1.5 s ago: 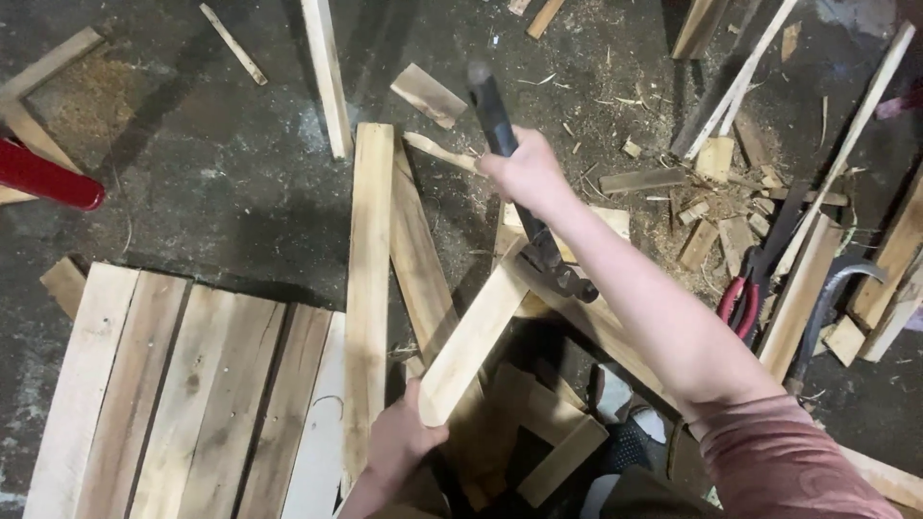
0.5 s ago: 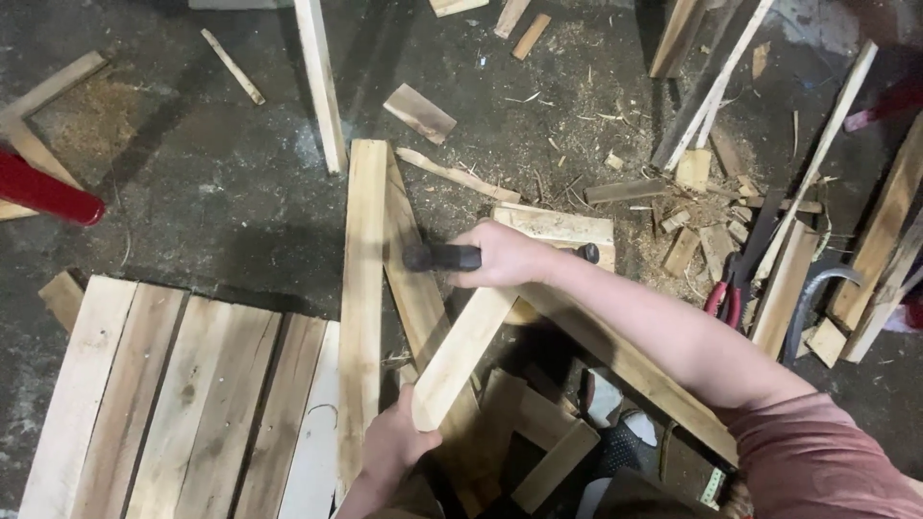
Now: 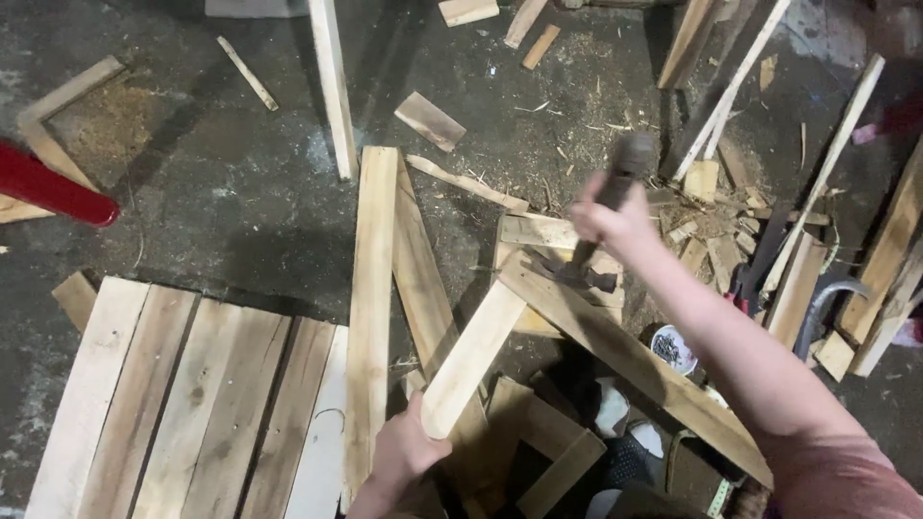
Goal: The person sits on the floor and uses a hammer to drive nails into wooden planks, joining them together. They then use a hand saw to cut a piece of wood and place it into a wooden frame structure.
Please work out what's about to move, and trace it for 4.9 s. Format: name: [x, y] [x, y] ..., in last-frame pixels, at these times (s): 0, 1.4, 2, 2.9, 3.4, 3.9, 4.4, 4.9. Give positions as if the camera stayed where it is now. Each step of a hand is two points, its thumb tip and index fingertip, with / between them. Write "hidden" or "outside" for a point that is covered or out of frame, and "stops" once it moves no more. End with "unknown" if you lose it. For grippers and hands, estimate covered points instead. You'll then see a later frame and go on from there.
claw hammer with black handle: [600, 223] [534, 225] [517, 225] [531, 219] [530, 221] [533, 218] [534, 217] [555, 240]
right hand: [571, 219]/[579, 218] [503, 180]/[510, 182] [472, 207]/[490, 206] [499, 177]/[506, 173] [494, 183]/[502, 180] [498, 181]/[506, 178] [497, 174]/[511, 177] [525, 207]/[538, 211]

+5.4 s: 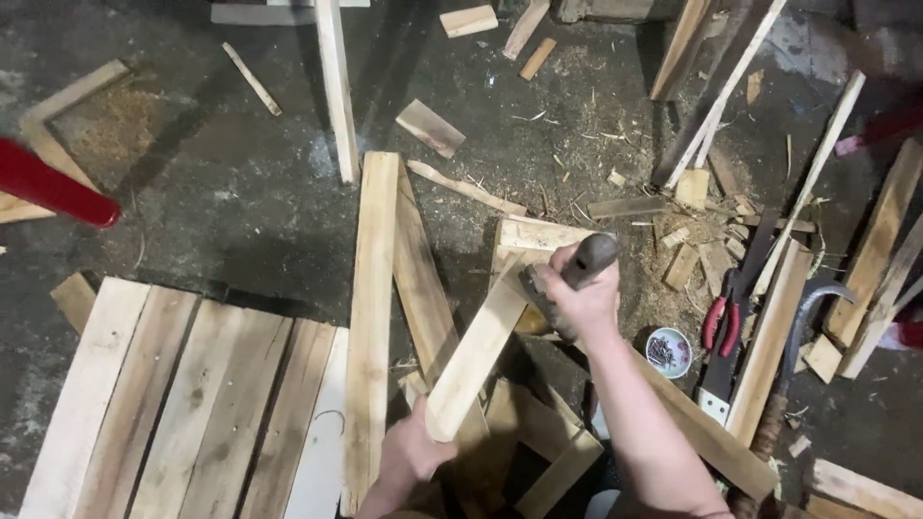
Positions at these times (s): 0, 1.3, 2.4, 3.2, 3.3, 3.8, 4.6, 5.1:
claw hammer with black handle: [574, 281] [712, 268] outside [674, 243] [665, 247] [580, 324] [807, 350] [881, 391]
pale wooden plank with a knot: [476, 358] [417, 339] [413, 346] stops
brownish wooden plank: [645, 378] [683, 380] [553, 248] [476, 347] [474, 347] [474, 351] [458, 352] [460, 350]
left hand: [445, 449]/[427, 399] [411, 410]/[379, 378] [511, 324]/[496, 303] [457, 363]/[441, 379] [456, 363]/[440, 384] [455, 359]/[442, 397] [456, 373]/[448, 340] [691, 372]/[646, 341]
right hand: [544, 268]/[560, 263] [666, 234]/[684, 234] outside [664, 206]/[674, 212] [656, 215]/[665, 219] [539, 346]/[540, 348] [772, 334]/[784, 336] [840, 373]/[836, 392]

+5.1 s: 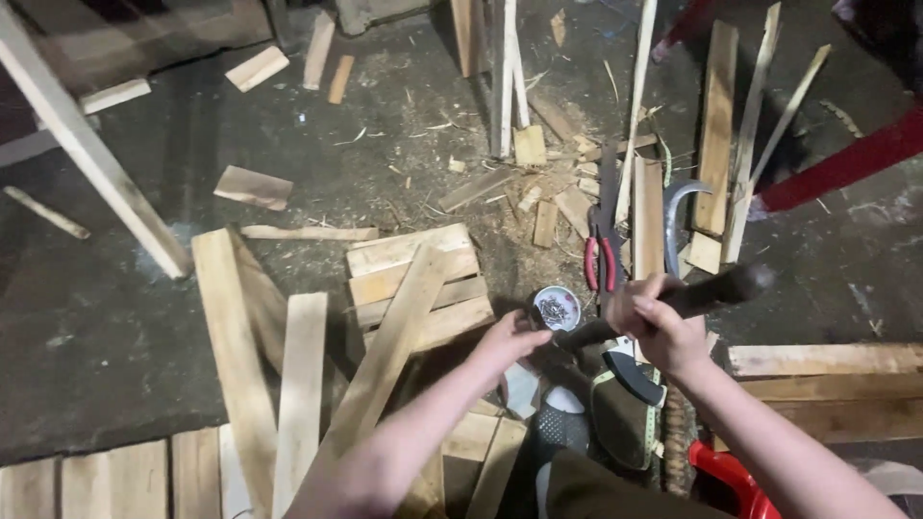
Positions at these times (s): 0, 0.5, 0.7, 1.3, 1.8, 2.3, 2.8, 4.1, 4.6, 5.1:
claw hammer with black handle: [649, 314] [621, 311] [615, 315] [657, 326] [649, 335] [634, 350] stops
pale wooden plank with a knot: [298, 411] [298, 411] [298, 411] [298, 411] [298, 411] [298, 411] [298, 411] [190, 415] [201, 410] [225, 410]
brownish wooden plank: [375, 378] [375, 378] [375, 378] [375, 378] [375, 378] [375, 378] [272, 411] [159, 435] stops
left hand: [552, 337]/[519, 317] [553, 323]/[554, 298] [559, 307]/[556, 300] [561, 320]/[550, 291] [342, 365]/[338, 338] [299, 424]/[265, 393] [246, 488]/[234, 476] [266, 461]/[200, 435] [270, 464]/[194, 441] [260, 478]/[228, 442]
right hand: [634, 302]/[642, 320] [586, 309]/[603, 324] [583, 317]/[602, 335] [636, 305]/[637, 316] [638, 364]/[631, 362] [608, 386]/[584, 371] [565, 396]/[546, 375] unknown

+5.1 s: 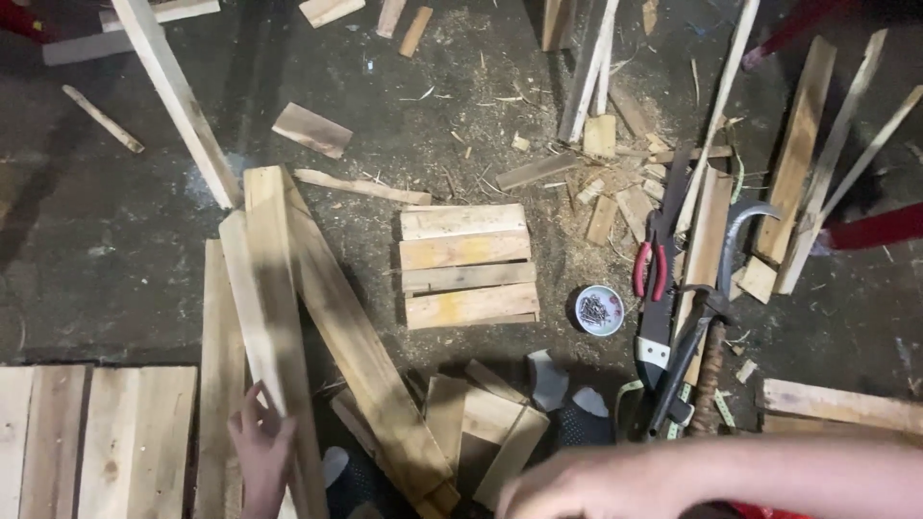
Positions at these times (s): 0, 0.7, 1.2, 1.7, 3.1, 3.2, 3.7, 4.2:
pale wooden plank with a knot: [263, 353] [386, 328] [390, 338] [387, 332] [256, 163] [271, 140] [330, 86] [385, 69]
hooked billhook knife with wooden handle: [717, 324] [717, 324] [701, 326] [712, 327] [497, 289] [500, 294] [534, 270] [539, 296]
left hand: [289, 424]/[260, 385] [351, 386]/[351, 367] [371, 406]/[361, 375] [359, 404]/[352, 373] [146, 123]/outside outside unknown

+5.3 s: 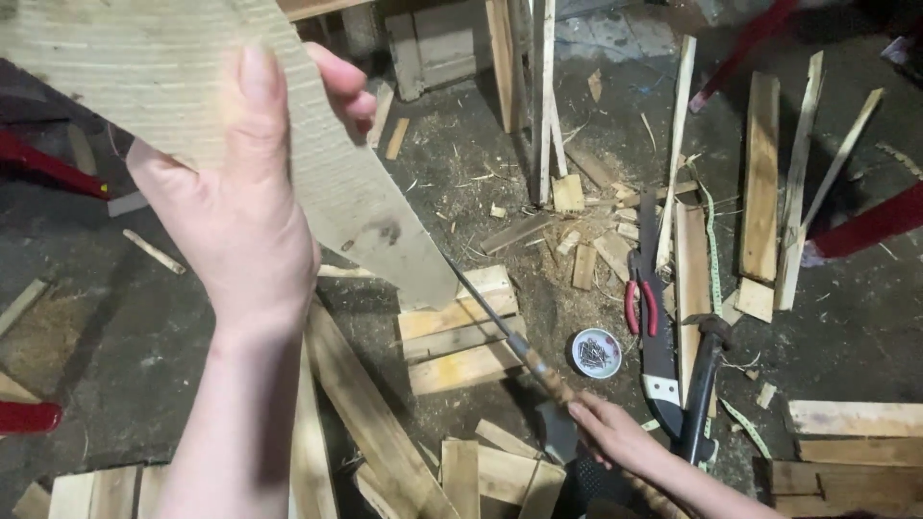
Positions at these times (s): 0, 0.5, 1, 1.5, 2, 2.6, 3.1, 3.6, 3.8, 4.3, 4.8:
pale wooden plank with a knot: [335, 195] [322, 200] [321, 196] [308, 196] [295, 199] [300, 198] [301, 205] [302, 203] [311, 206] [351, 145] [419, 293]
hooked billhook knife with wooden handle: [522, 350] [516, 345] [522, 346] [521, 347] [520, 355] [516, 352] [524, 354] [526, 363] [524, 357] [568, 339] [614, 322]
left hand: [253, 44]/[288, 25] [204, 50]/[222, 15] [212, 54]/[243, 29] [205, 47]/[229, 18] [164, 59]/[199, 31] [135, 60]/[135, 30] [167, 67]/[193, 34] [164, 64]/[188, 37] [189, 65]/[213, 40] [427, 234]/[425, 213] [422, 290]/[412, 256]
right hand: [571, 406]/[563, 404] [562, 403]/[554, 403] [572, 410]/[569, 419] [575, 412]/[564, 413] [572, 417]/[563, 419] [572, 419]/[559, 414] [575, 415]/[564, 407] [567, 419]/[559, 415] [572, 421]/[559, 415] [591, 411]/[584, 409] [622, 388]/[617, 387]

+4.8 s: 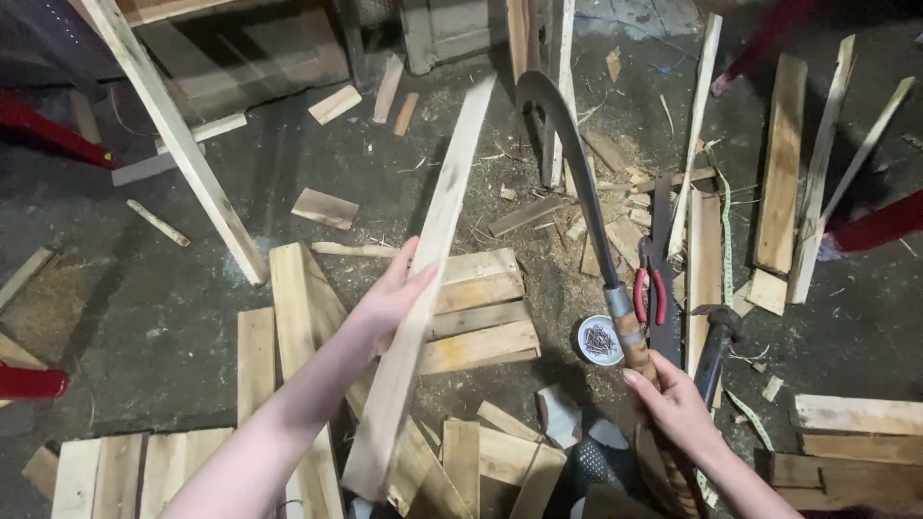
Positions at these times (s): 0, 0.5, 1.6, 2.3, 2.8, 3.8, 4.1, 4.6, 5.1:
pale wooden plank with a knot: [425, 274] [399, 151] [306, 155] [275, 192] [284, 188] [290, 178] [277, 176] [274, 194] [264, 199]
hooked billhook knife with wooden handle: [622, 310] [554, 314] [539, 342] [531, 340] [536, 339] [528, 343] [542, 343] [508, 351] [504, 350]
left hand: [428, 271]/[418, 237] [424, 258]/[428, 188] [282, 107]/[272, 71] [144, 115]/[121, 28] [184, 116]/[160, 42] [176, 94]/[151, 29] [181, 84]/[188, 53] [219, 138]/[128, 48] [210, 176]/[178, 88]
right hand: [627, 376]/[622, 375] [583, 380]/[574, 358] [580, 400]/[562, 390] [569, 393]/[560, 401] [565, 384]/[561, 397] [565, 391]/[551, 377] [571, 388]/[563, 387] [546, 396]/[538, 390] [544, 397]/[533, 388]

